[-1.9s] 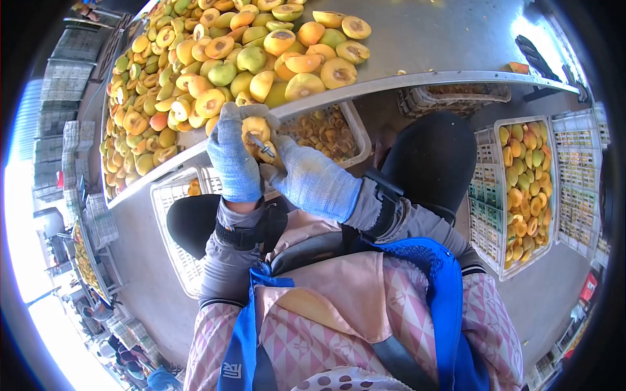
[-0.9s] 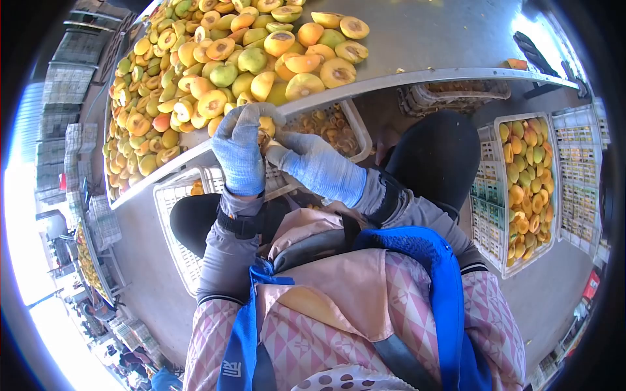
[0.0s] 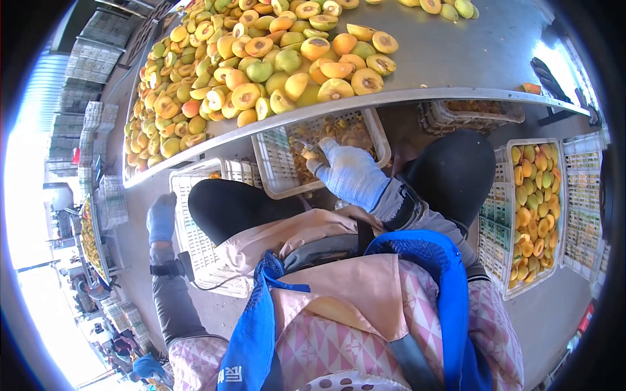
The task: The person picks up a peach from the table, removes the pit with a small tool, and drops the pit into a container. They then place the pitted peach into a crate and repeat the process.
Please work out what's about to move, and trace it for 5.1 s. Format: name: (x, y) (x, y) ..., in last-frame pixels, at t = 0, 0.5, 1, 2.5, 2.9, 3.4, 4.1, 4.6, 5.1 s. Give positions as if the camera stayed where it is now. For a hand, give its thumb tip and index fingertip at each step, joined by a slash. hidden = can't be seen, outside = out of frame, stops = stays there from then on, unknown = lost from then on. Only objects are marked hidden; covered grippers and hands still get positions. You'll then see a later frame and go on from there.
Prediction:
small pitting tool with wooden handle: (308, 153) (306, 135) (301, 127) (305, 144) (315, 132) (311, 142) (314, 132) (311, 140) (315, 141)
yellow peach half: (246, 96) (250, 91) (275, 113) (309, 124) (312, 117) (318, 123) (318, 115) (315, 124) (223, 152)
left hand: (172, 197)/(170, 197) (249, 95)/(235, 86) (242, 97)/(271, 90) (281, 99)/(305, 110) (287, 101)/(306, 98) (294, 97)/(312, 106) (299, 109)/(302, 98) (297, 106)/(307, 104) (206, 140)/(216, 131)
right hand: (311, 163)/(323, 148) (312, 149)/(322, 135) (298, 143)/(306, 127) (300, 164)/(302, 140) (307, 154)/(300, 136) (308, 163)/(302, 139) (309, 138)/(302, 145) (320, 136)/(313, 165) (310, 155)/(315, 137)

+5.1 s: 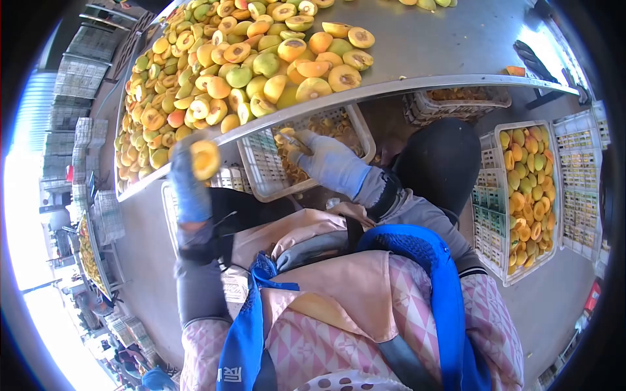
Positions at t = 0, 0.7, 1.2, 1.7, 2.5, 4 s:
small pitting tool with wooden handle: (294, 142) (322, 113) (320, 100) (290, 127) (292, 141) (292, 142)
yellow peach half: (313, 90) (314, 87) (300, 102) (274, 119) (282, 127) (292, 124)
left hand: (188, 149)/(198, 139) (306, 93)/(297, 79) (292, 86)/(299, 87) (237, 103)/(269, 96) (246, 94)/(283, 101) (271, 103)/(290, 103)
right hand: (290, 156)/(295, 137) (311, 123)/(322, 110) (307, 106)/(315, 98) (286, 143)/(299, 128) (286, 154)/(301, 142) (280, 161)/(277, 160)

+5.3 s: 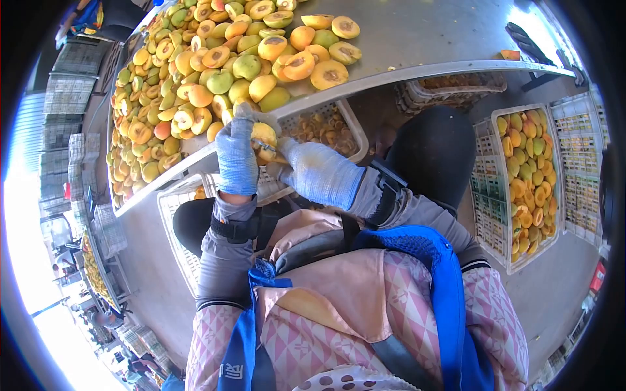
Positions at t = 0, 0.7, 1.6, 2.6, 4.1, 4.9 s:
small pitting tool with wooden handle: (268, 149) (271, 146) (272, 152) (274, 148) (277, 114) (271, 133)
yellow peach half: (262, 140) (263, 138) (263, 142) (238, 150) hidden hidden
greenish-yellow peach half: (245, 107) (245, 107) (245, 107) (245, 107) (245, 107) (246, 141)
left hand: (242, 107)/(268, 121) (237, 114)/(257, 115) (234, 116)/(265, 122) (202, 131)/(232, 126) (234, 105)/(227, 101) (217, 129)/(240, 113)
right hand: (278, 173)/(279, 151) (275, 162)/(281, 153) (270, 162)/(273, 156) (277, 157)/(281, 150) (278, 135)/(294, 126) (257, 147)/(266, 134)

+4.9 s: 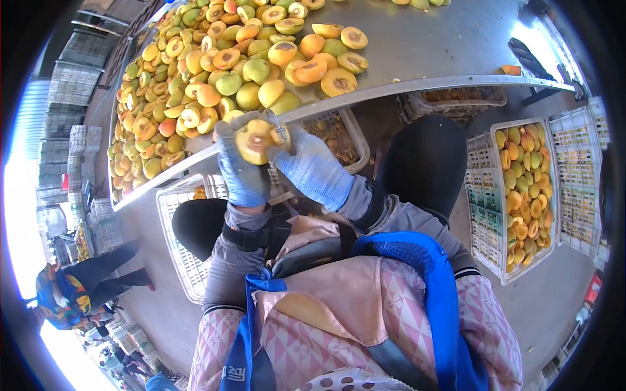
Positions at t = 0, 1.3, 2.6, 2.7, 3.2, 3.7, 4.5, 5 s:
small pitting tool with wooden handle: (280, 135) (271, 149) (277, 160) (279, 159) (281, 163) (282, 162) (284, 164) (278, 173)
greenish-yellow peach half: (255, 142) (251, 146) (263, 152) (265, 150) (268, 152) (272, 152) stops
left hand: (227, 128)/(250, 115) (227, 130)/(241, 115) (249, 134)/(257, 127) (247, 134)/(257, 126) (236, 134)/(266, 130) (255, 124)/(274, 131) (263, 123)/(282, 131) (253, 126)/(278, 136)
right hand: (266, 148)/(275, 136) (273, 168)/(284, 153) (273, 180)/(288, 164) (271, 178)/(286, 162) (276, 182)/(282, 161) (292, 183)/(297, 164) (286, 172)/(293, 166) (270, 190)/(273, 176)

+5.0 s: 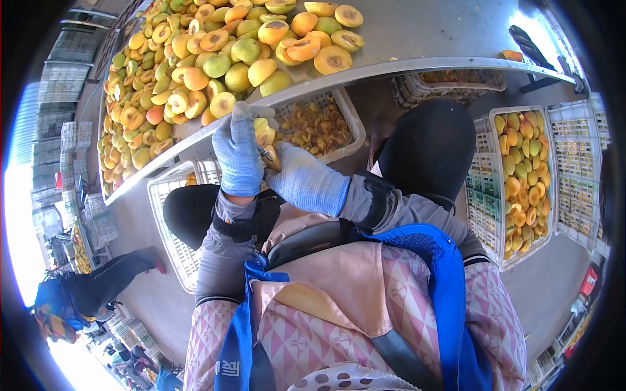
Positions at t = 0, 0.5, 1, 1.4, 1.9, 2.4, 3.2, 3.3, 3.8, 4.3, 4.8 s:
small pitting tool with wooden handle: (269, 156) (269, 149) (272, 152) (272, 145) (275, 144) (276, 139) (272, 145) (270, 143) (274, 143) stops
left hand: (240, 106)/(269, 116) (242, 104)/(263, 113) (254, 107)/(265, 115) (240, 99)/(274, 110) (246, 104)/(271, 114) (255, 109)/(277, 113) (246, 106)/(255, 104) (244, 107)/(252, 104) (249, 108)/(264, 104) (253, 109)/(269, 108) (252, 105)/(260, 100)
right hand: (261, 174)/(264, 159) (268, 166)/(273, 150) (269, 169)/(270, 153) (264, 165)/(260, 158) (263, 161)/(272, 170) (263, 149)/(278, 164) (275, 165)/(278, 143) (280, 163)/(284, 140) (270, 162)/(269, 135) (263, 153)/(265, 160) (274, 158)/(287, 138)

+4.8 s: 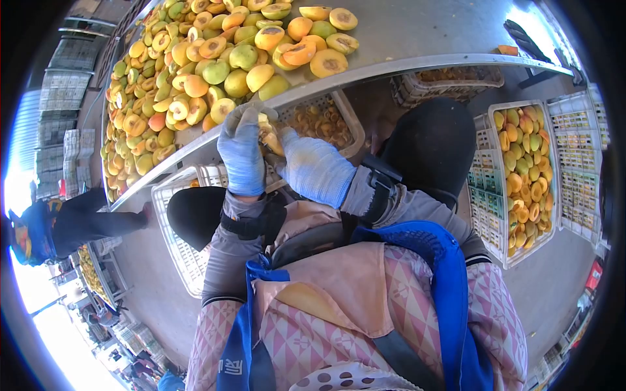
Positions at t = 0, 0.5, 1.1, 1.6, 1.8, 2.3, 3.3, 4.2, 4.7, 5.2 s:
small pitting tool with wooden handle: (272, 142) (276, 142) (273, 146) (280, 125) (286, 116) (273, 107) (268, 133) (269, 137) (272, 140) (272, 131)
greenish-yellow peach half: (265, 127) (145, 199) hidden hidden hidden hidden hidden hidden hidden hidden
yellow-orange peach half: (259, 77) (259, 77) (259, 77) (259, 77) (259, 72) (248, 102) (256, 120) (263, 121) stops
left hand: (249, 109)/(258, 105) (129, 191)/(138, 179) (261, 134)/(262, 129) (251, 87)/(250, 64) (257, 85)/(267, 56) (225, 108)/(239, 75) (239, 105)/(252, 96) (236, 99)/(259, 99) (247, 99)/(265, 103) (244, 93)/(266, 89)
right hand: (273, 161)/(285, 141) (271, 159)/(287, 143) (286, 164)/(285, 143) (280, 145)/(296, 125) (285, 133)/(298, 111) (272, 121)/(282, 113) (264, 153)/(277, 131) (260, 161)/(264, 137) (263, 161)/(262, 142) (262, 151)/(260, 146)

